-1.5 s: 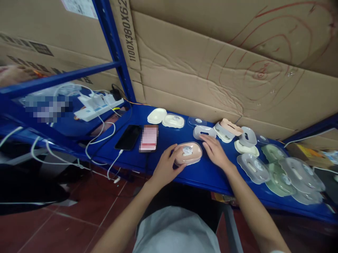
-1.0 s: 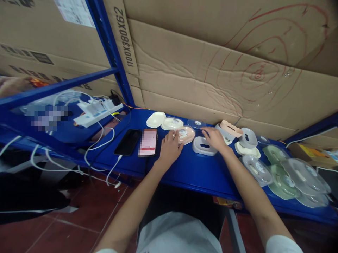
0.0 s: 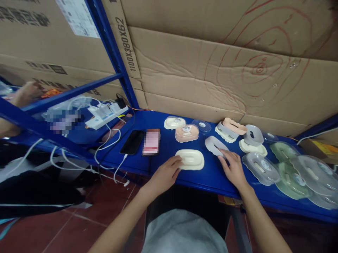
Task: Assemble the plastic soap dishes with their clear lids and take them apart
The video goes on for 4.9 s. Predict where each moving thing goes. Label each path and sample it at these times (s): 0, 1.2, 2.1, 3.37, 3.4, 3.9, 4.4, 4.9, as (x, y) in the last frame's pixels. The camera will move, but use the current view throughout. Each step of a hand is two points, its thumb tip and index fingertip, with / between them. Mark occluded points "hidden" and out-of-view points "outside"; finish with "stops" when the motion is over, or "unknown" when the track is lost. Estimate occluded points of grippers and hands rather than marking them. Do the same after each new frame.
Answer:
pink slotted soap tray: (187, 134) (187, 134) (187, 134) (190, 134) (192, 134) (196, 138) stops
clear lid with sticker: (187, 131) (187, 131) (187, 131) (189, 132) (190, 132) (196, 135) stops
grey slotted soap tray: (217, 146) (190, 158) (193, 163) (211, 137) (211, 136) (218, 138) stops
clear lid with sticker: (202, 126) (201, 128) (192, 158) (212, 135) (212, 135) (219, 135) stops
cream soap dish base: (190, 160) (191, 167) hidden hidden hidden hidden hidden hidden
cream soap dish base: (174, 124) (174, 124) (174, 124) (174, 124) (174, 124) (177, 127) (174, 133) (175, 151)
pink slotted soap tray: (234, 126) (234, 126) (234, 126) (234, 126) (234, 126) (234, 126) (232, 126) (221, 135)
left hand: (178, 168)/(185, 164) (184, 169)/(187, 162) (185, 173)/(184, 153) (186, 143)/(185, 132) (186, 142)/(186, 131) (173, 133)/(176, 126) (171, 130)/(173, 124) (173, 163)/(177, 157)
right hand: (219, 158)/(215, 151) (200, 136)/(201, 128) (203, 174)/(196, 163) (215, 145)/(212, 135) (213, 143)/(211, 134) (200, 150)/(198, 140) (227, 131)/(226, 125) (228, 144)/(224, 138)

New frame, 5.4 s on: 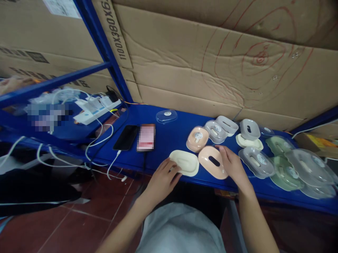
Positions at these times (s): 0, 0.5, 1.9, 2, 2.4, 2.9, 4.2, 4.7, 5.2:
cream soap dish base: (184, 162) (189, 167) (192, 168) hidden hidden hidden hidden hidden hidden
pink slotted soap tray: (213, 162) (213, 152) (193, 159) (193, 159) (193, 161) (192, 160) (192, 160) (189, 147) (173, 125)
clear lid with sticker: (167, 116) (167, 116) (179, 119) (186, 126) (196, 158) (193, 157) (194, 158) (189, 145) (173, 122)
left hand: (180, 173)/(183, 172) (182, 177)/(188, 171) (172, 125)/(174, 118) (178, 140)/(182, 129) (189, 170)/(196, 159) (188, 169)/(191, 156) (186, 170)/(188, 158) (184, 155)/(183, 146) (180, 132)/(178, 121)
right hand: (220, 147)/(214, 147) (216, 166)/(214, 156) (201, 171)/(201, 157) (201, 171)/(207, 154) (199, 172)/(200, 156) (200, 171)/(198, 156) (201, 173)/(202, 162) (218, 148)/(225, 136) (208, 128)/(206, 122)

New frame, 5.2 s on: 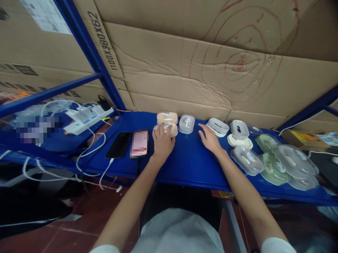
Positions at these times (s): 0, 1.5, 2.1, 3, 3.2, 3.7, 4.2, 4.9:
grey slotted soap tray: (218, 126) (197, 133) (195, 136) stops
cream soap dish base: (217, 134) (196, 141) (196, 144) (196, 146) (197, 145) (196, 145) (196, 144) hidden
clear lid with sticker: hidden hidden hidden (207, 127) (206, 125) (209, 126) (196, 135) (197, 134)
left hand: (173, 136)/(171, 126) (190, 144)/(195, 133) (191, 144)/(194, 140) (189, 144)/(192, 141) (189, 144)/(194, 134) (190, 143)/(193, 136) (192, 143)/(194, 130) (192, 143)/(195, 130)
right hand: (200, 131)/(198, 125) (205, 140)/(199, 136) (215, 125)/(223, 122) (208, 133)/(209, 125) (209, 130)/(208, 124) (208, 130)/(211, 125) (201, 141)/(197, 134) (200, 141)/(199, 132)

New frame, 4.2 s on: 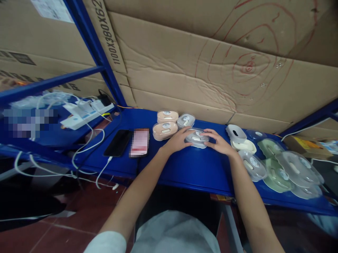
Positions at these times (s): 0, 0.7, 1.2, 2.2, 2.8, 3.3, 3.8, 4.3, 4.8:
grey slotted soap tray: (197, 139) (199, 138) (215, 129) (198, 124) stops
clear lid with sticker: (198, 136) (199, 135) (216, 126) (199, 122) stops
grey slotted soap tray: (236, 134) (236, 134) (236, 134) (236, 134) (218, 139) (199, 137) (197, 140) stops
cream soap dish base: (245, 146) (245, 146) (245, 146) (198, 142) (197, 141) hidden hidden hidden hidden
clear lid with sticker: (257, 135) (257, 135) (257, 135) (257, 135) (257, 135) (257, 135) (257, 135) (257, 135) (235, 132)
left hand: (194, 144)/(196, 131) (194, 144)/(197, 131) (193, 142)/(196, 137) (193, 149)/(191, 147) (193, 149)/(197, 138) (195, 148)/(199, 134) (194, 148)/(197, 136) stops
right hand: (203, 142)/(200, 135) (202, 142)/(201, 133) (216, 135)/(225, 129) (214, 133)/(212, 127) (211, 140)/(210, 132) (194, 146)/(189, 140) (196, 147)/(193, 135) (216, 129)/(215, 126) (229, 127)/(229, 125)

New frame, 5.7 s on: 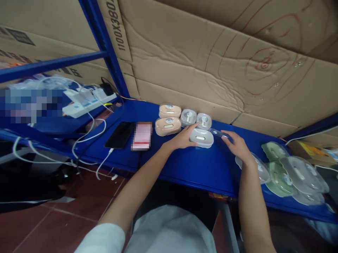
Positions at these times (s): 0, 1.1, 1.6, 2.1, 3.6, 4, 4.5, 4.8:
pink slotted soap tray: (168, 126) (168, 126) (168, 126) (173, 127) (188, 132) (189, 132) (195, 133) (196, 134)
grey slotted soap tray: (202, 138) (200, 137) (200, 138) (200, 138) (210, 145) (214, 145) (212, 157) (212, 157)
cream soap dish base: hidden hidden hidden hidden hidden (215, 153) (208, 167) (208, 167)
clear lid with sticker: (219, 134) (203, 135) (215, 142) stops
grey soap dish: (259, 169) (259, 169) (246, 160) (225, 137) (239, 137) stops
clear lid with sticker: (260, 167) (260, 167) (247, 157) (226, 134) (243, 131) stops
left hand: (200, 146)/(200, 124) (201, 144)/(202, 127) (185, 136)/(186, 121) (169, 129)/(171, 123) (182, 145)/(185, 142) (183, 148)/(185, 141) (185, 135)/(186, 134) (195, 126)/(193, 115)
right hand: (222, 137)/(220, 132) (203, 144)/(199, 135) (247, 166)/(248, 153) (228, 131)/(225, 125) (203, 152)/(201, 145) (206, 148)/(202, 143) (204, 123)/(202, 116) (198, 130)/(203, 117)

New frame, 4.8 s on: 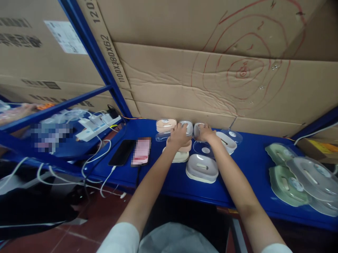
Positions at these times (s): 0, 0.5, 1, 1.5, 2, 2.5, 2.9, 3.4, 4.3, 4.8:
pink slotted soap tray: (166, 126) (166, 126) (166, 126) (166, 126) (166, 126) (168, 125) (169, 126) (175, 128) (185, 128) (187, 130)
clear lid with sticker: (166, 123) (166, 123) (166, 123) (166, 123) (166, 123) (166, 123) (163, 123) (160, 141) stops
grey slotted soap tray: (186, 129) (189, 131) (187, 129) (185, 128) (196, 128) (195, 131) (195, 131) (216, 134) stops
clear lid with sticker: (185, 126) (177, 123) hidden hidden hidden (181, 129) (181, 129) hidden hidden hidden
cream soap dish base: hidden hidden hidden hidden (187, 134) (187, 134) (187, 134) (188, 132) (199, 133) (199, 133)
grey slotted soap tray: (199, 131) (199, 131) (202, 131) (204, 126) (200, 136) stops
clear lid with sticker: (200, 127) (209, 121) (218, 131) stops
left hand: (190, 136)/(187, 126) (181, 125)/(183, 122) (192, 138)/(191, 136) (192, 136)/(191, 133) (180, 127)/(188, 119) (166, 130)/(162, 122) (167, 125)/(160, 121) (172, 127)/(166, 120) (182, 124)/(180, 120) (185, 126)/(181, 118)
right hand: (195, 139)/(198, 126) (214, 121)/(213, 115) (196, 138)/(198, 133) (206, 123)/(204, 120) (207, 127)/(204, 117) (194, 133)/(190, 127) (192, 134)/(189, 130) (187, 135)/(183, 132) (182, 133)/(182, 134) (191, 122)/(190, 123)

